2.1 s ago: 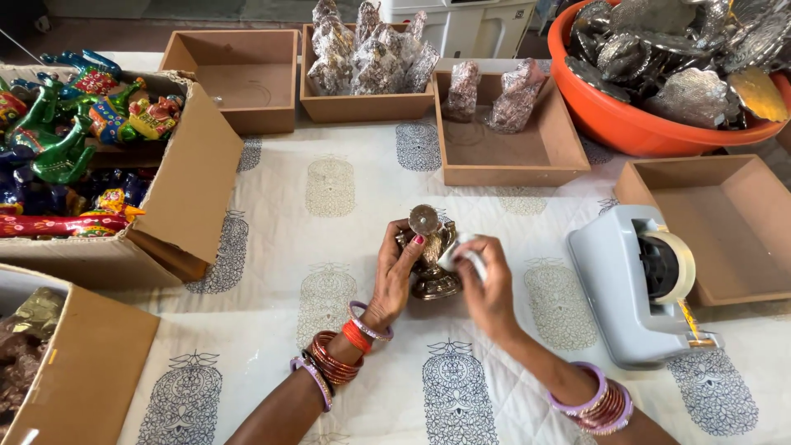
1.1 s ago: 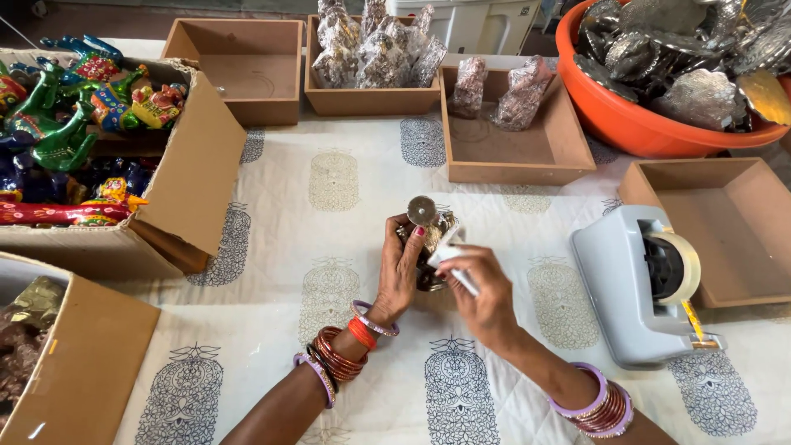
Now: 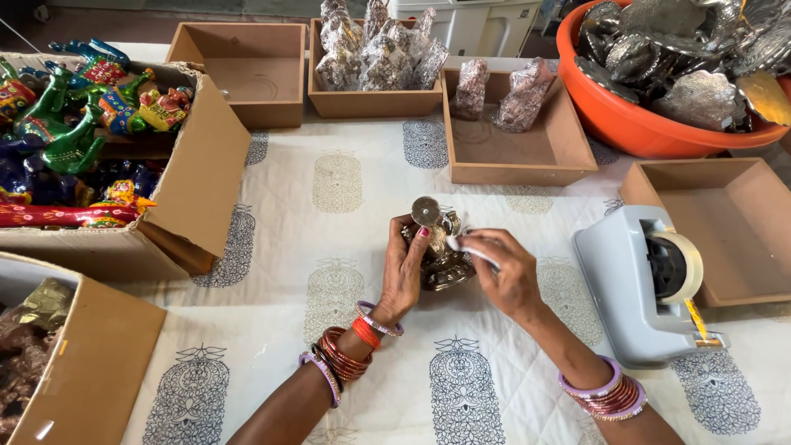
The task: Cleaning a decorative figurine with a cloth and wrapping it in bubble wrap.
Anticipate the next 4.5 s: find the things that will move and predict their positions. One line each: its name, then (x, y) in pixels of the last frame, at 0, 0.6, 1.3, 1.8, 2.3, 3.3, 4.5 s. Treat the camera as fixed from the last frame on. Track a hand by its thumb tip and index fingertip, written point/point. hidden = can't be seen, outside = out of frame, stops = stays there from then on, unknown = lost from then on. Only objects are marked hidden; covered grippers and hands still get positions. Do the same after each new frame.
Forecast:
bronze metal figurine: (440, 248) (443, 249) (432, 242) (431, 240) (432, 241) (432, 242) (421, 253)
small white cloth: (467, 248) (476, 248) (457, 246) (454, 249) (457, 245) (456, 247) (435, 271)
left hand: (422, 229)/(421, 221) (425, 229)/(424, 220) (413, 225)/(408, 211) (417, 225)/(403, 203) (416, 225)/(405, 206) (417, 226)/(408, 209) (418, 237)/(406, 232)
right hand: (472, 253)/(461, 242) (477, 252)/(464, 240) (470, 260)/(454, 253) (464, 266)/(454, 257) (474, 261)/(457, 252) (477, 265)/(457, 245) (455, 281)/(442, 265)

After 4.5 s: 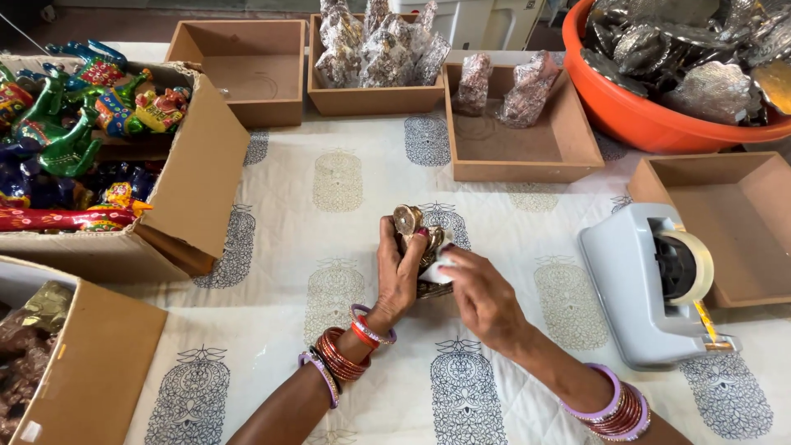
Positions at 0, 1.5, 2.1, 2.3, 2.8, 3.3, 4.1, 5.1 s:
small white cloth: (438, 269) (465, 260) (449, 255) (446, 259) (444, 258) (438, 259) (442, 260) (457, 254)
left hand: (420, 235)/(408, 230) (432, 241)/(422, 235) (422, 234)/(413, 226) (417, 229)/(409, 224) (421, 229)/(414, 226) (409, 229)/(401, 226) (395, 230)/(391, 227) (390, 232)/(386, 223)
right hand: (457, 279)/(444, 263) (467, 266)/(456, 253) (460, 280)/(444, 267) (458, 287)/(438, 280) (453, 287)/(436, 280) (450, 284)/(434, 277) (464, 271)/(447, 264) (472, 264)/(454, 250)

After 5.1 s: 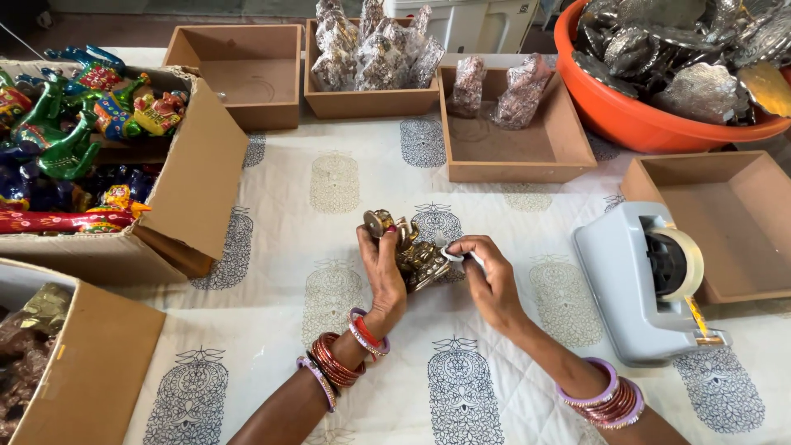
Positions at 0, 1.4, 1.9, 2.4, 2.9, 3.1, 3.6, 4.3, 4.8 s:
bronze metal figurine: (412, 252) (418, 254) (406, 243) (402, 243) (404, 246) (421, 256) (435, 264) (436, 269) (431, 276)
small white cloth: (454, 255) (437, 260) (431, 258) (429, 257) (429, 264) (450, 262) (450, 260) (440, 244) (446, 265)
left hand: (387, 233)/(383, 224) (437, 239)/(397, 202) (427, 231)/(387, 203) (419, 226)/(382, 205) (408, 223)/(381, 204) (416, 226)/(390, 200) (426, 233)/(422, 201) (424, 225)/(435, 206) (431, 232)/(445, 207)
right hand: (469, 264)/(451, 251) (455, 277)/(447, 270) (439, 289)/(429, 281) (450, 285)/(434, 277) (459, 277)/(439, 269) (462, 266)/(449, 254) (453, 278)/(442, 269) (450, 266)/(441, 258) (460, 279)/(454, 278)

